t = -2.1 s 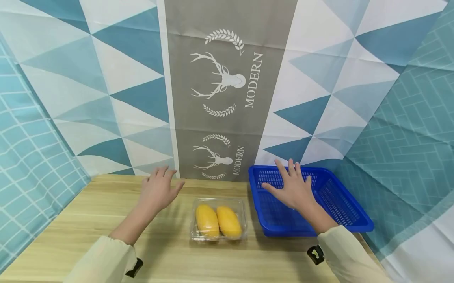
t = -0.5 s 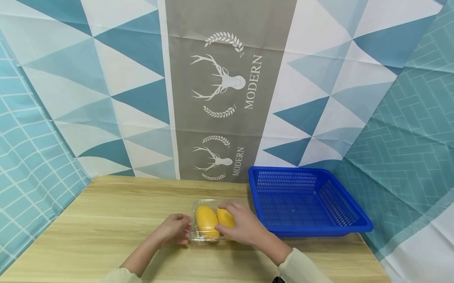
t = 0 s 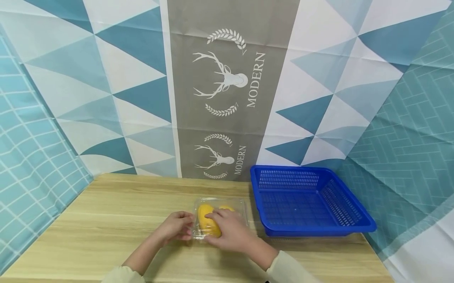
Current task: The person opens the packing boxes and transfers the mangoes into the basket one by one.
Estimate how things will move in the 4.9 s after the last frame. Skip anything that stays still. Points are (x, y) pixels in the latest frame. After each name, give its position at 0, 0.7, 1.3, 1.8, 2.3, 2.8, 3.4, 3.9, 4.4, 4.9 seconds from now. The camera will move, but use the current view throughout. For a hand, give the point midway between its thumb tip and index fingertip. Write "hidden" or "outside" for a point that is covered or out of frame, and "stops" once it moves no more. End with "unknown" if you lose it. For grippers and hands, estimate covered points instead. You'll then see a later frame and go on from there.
left hand: (189, 221) (189, 220) (189, 219) (189, 219) (188, 220) (186, 221) (185, 219) (184, 209) (185, 199) (185, 190)
right hand: (200, 229) (199, 231) (201, 231) (210, 231) (234, 231) (230, 232) (231, 231) (237, 221) (240, 202) (238, 186)

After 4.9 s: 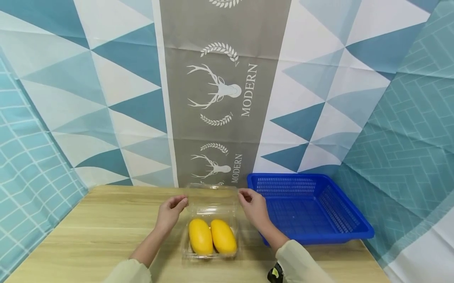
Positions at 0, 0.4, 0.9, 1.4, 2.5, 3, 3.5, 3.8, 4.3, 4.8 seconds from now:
left hand: (181, 199) (180, 199) (181, 199) (181, 201) (181, 205) (182, 206) (182, 208) (181, 208) (176, 212) (177, 217)
right hand: (234, 194) (232, 192) (232, 193) (232, 197) (231, 204) (231, 205) (230, 208) (230, 208) (230, 205) (221, 211)

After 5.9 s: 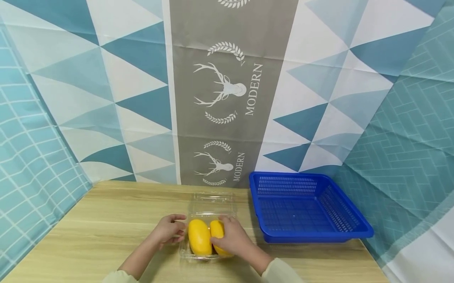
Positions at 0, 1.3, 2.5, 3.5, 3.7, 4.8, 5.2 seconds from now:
yellow mango: (220, 237) (218, 235) (226, 211) (251, 197) (253, 196) (267, 195) (271, 195)
right hand: (210, 231) (213, 237) (220, 210) (246, 195) (248, 194) (263, 192) (267, 193)

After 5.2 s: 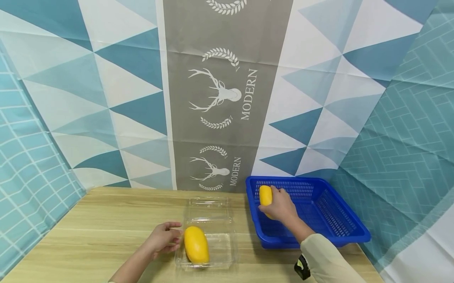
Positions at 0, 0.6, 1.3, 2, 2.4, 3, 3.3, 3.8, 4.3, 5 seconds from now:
yellow mango: (267, 200) (272, 202) (274, 203) (276, 205) (277, 207) (278, 209) stops
right hand: (263, 198) (268, 201) (271, 202) (273, 204) (274, 206) (275, 208) (275, 209) stops

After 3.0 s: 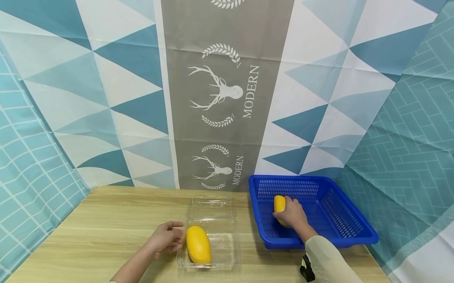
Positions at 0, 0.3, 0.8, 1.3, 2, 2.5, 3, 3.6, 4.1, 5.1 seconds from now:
right hand: (278, 207) (279, 209) (279, 210) (279, 213) (279, 212) (282, 203) (275, 198) (260, 196) (246, 198) (227, 205)

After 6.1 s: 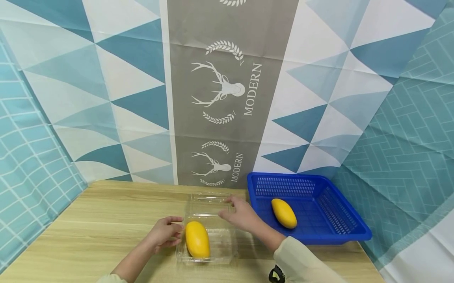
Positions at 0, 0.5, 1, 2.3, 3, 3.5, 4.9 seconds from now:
right hand: (217, 209) (214, 213) (212, 216) (201, 223) (197, 228) (194, 231) (186, 235)

